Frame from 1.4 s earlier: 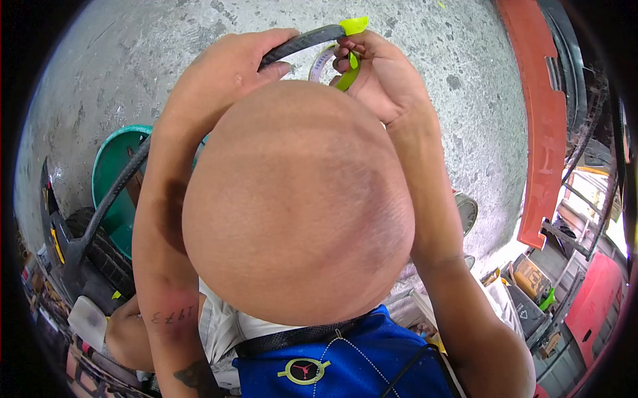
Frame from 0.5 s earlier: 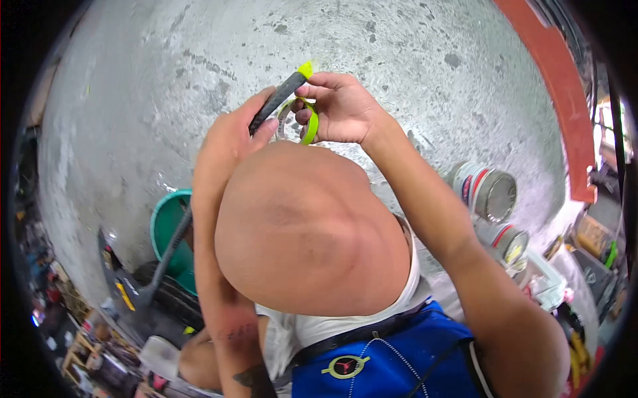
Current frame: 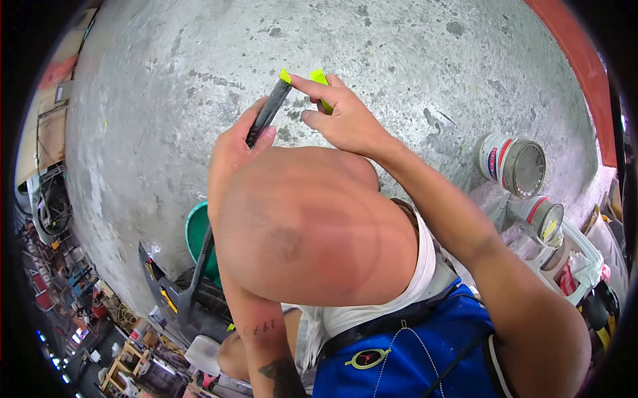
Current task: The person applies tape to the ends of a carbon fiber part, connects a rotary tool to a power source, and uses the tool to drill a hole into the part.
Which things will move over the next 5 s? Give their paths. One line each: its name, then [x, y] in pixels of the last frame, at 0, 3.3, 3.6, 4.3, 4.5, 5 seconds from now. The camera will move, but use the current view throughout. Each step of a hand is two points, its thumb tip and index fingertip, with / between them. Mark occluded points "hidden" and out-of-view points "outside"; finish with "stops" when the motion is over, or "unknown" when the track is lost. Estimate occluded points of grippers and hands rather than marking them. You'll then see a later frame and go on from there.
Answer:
roll of neon green tape: [321, 92] hidden hidden [308, 98] stops

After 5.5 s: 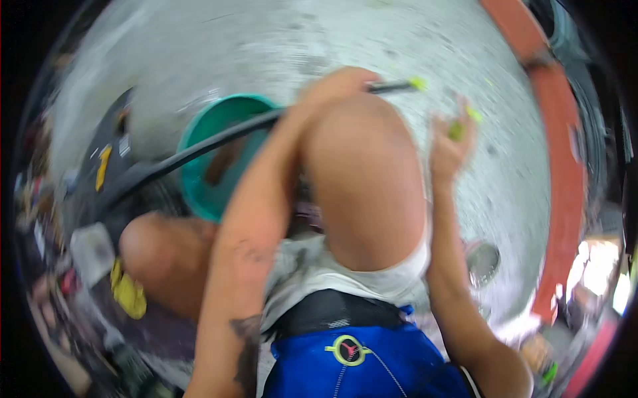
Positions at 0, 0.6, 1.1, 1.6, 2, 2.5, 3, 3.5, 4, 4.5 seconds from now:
long curved carbon fiber part: [239, 129] [208, 161] [217, 160] [262, 133] [267, 136] [255, 136] [244, 129] [263, 129] [246, 145] [246, 145]
roll of neon green tape: [462, 124] [512, 131] [511, 161] [557, 134] [483, 84] [468, 79] [324, 72] [332, 95] [310, 105] [326, 194]
left hand: [378, 102]/[378, 87] [358, 117]/[352, 112] [352, 115]/[351, 91] [293, 130]/[273, 79] [204, 207]/[199, 146] [184, 173]/[195, 153] [218, 149]/[226, 131] [211, 176]/[205, 124] [105, 182]/[104, 161] [128, 272]/[129, 280]
right hand: [435, 111]/[458, 94] [489, 119]/[517, 95] [499, 146]/[521, 127] [548, 113]/[575, 101] [467, 65]/[490, 48] [443, 59]/[473, 41] [297, 116]/[277, 81] [315, 123]/[300, 108] [299, 149]/[282, 122] [324, 219]/[309, 208]

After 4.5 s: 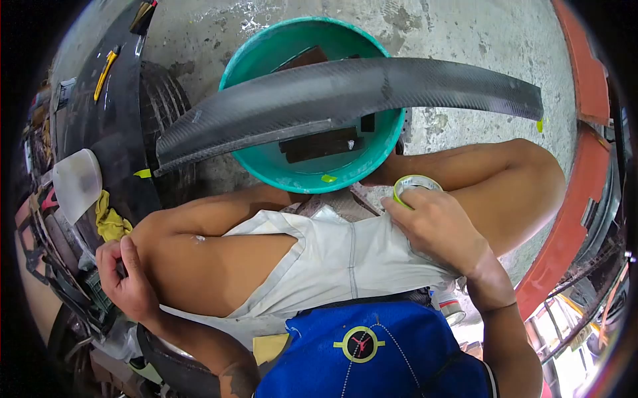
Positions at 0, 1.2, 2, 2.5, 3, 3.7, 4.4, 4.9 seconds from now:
roll of neon green tape: [417, 193] [418, 181] [425, 182] [426, 187] [429, 191] [431, 187] [426, 185] [427, 184]
left hand: [126, 237]/[127, 246] [124, 227]/[129, 239] [125, 222]/[126, 237] [135, 226]/[133, 237] [135, 225]/[134, 242] [125, 219]/[127, 237] [121, 210]/[124, 221] [114, 205]/[120, 221]
right hand: [405, 218]/[392, 200] [398, 206]/[390, 186] [408, 206]/[401, 191] [408, 208]/[406, 197] [414, 217]/[407, 199] [417, 217]/[407, 194] [411, 214]/[404, 193] [416, 216]/[404, 187]

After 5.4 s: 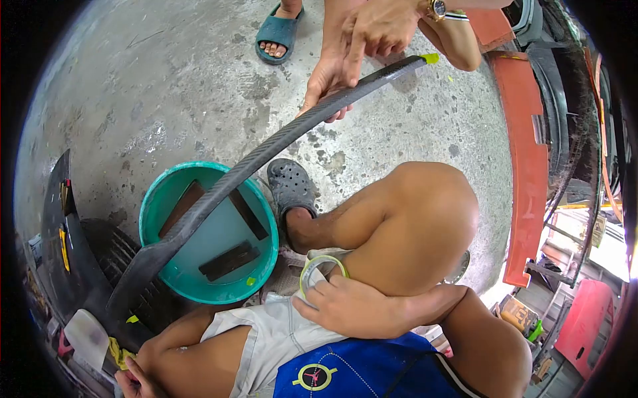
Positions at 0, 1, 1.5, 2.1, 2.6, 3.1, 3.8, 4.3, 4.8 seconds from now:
long curved carbon fiber part: [254, 161] [254, 161] [254, 161] [254, 161] [254, 161] [254, 161] [213, 192] [247, 161] [266, 152]
roll of neon green tape: [324, 277] [321, 298] [321, 296] [323, 294] [318, 304] [297, 320] [296, 328] [303, 315] [316, 309]
left hand: [132, 358]/[128, 363] [131, 352]/[136, 355] [119, 352]/[126, 360] [118, 351]/[125, 353] [125, 369]/[124, 367] [130, 371]/[127, 369] [172, 312]/[123, 281] [166, 273]/[150, 240] [154, 277]/[142, 241]
right hand: [324, 310]/[305, 294] [322, 334]/[307, 320] [321, 333]/[307, 319] [325, 332]/[309, 319] [319, 342]/[292, 331] [307, 361]/[279, 354] [313, 356]/[281, 351] [318, 351]/[292, 337] [330, 349]/[304, 336]

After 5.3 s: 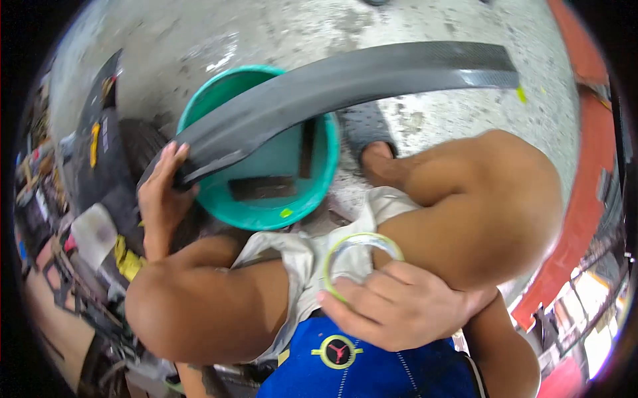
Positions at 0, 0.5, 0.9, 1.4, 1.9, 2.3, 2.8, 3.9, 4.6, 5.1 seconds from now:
long curved carbon fiber part: [314, 88] [278, 103] [275, 105] [268, 110] [264, 114] [263, 115] [347, 81] outside hidden hidden
roll of neon green tape: [363, 267] [384, 265] [384, 266] [388, 263] [391, 263] [391, 262] [331, 273] [326, 234] hidden hidden
left hand: [189, 183]/[184, 143] [190, 183]/[184, 145] [193, 182]/[182, 143] [203, 181]/[187, 141] [198, 182]/[186, 143] [198, 182]/[187, 144] [191, 175]/[188, 139] [112, 143]/[131, 122] unknown
right hand: [367, 309]/[339, 298] [346, 301]/[323, 295] [342, 301]/[318, 296] [339, 300]/[316, 293] [340, 300]/[313, 293] [342, 298]/[316, 289] [368, 276]/[338, 284] [300, 148]/[292, 81] unknown

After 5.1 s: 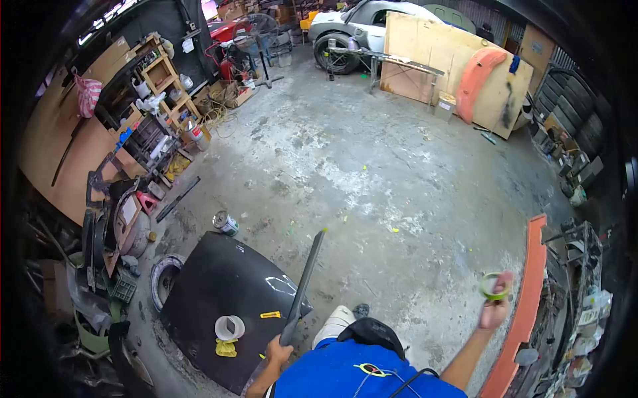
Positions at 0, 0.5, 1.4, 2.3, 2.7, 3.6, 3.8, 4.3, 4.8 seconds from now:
long curved carbon fiber part: [304, 284] [290, 216] [203, 170] [212, 188] [157, 196] [152, 220] [149, 229] [152, 189] [172, 176]
roll of neon green tape: [494, 287] [440, 137] [286, 51] [210, 112] [188, 137] [133, 199] [157, 172] stops
left hand: [291, 346]/[284, 334] [289, 267]/[281, 264] [227, 191]/[217, 199] [234, 166]/[236, 172] [181, 177]/[182, 185] [159, 212]/[160, 216] [160, 220]/[161, 225] [159, 195]/[157, 199] [183, 170]/[181, 174]
right hand: [503, 291]/[510, 273] [458, 139]/[452, 140] [276, 47]/[274, 45] [197, 105]/[195, 108] [172, 134]/[174, 135] [165, 188]/[167, 189] [177, 167]/[179, 168] [199, 133]/[200, 135] [207, 126]/[208, 127]

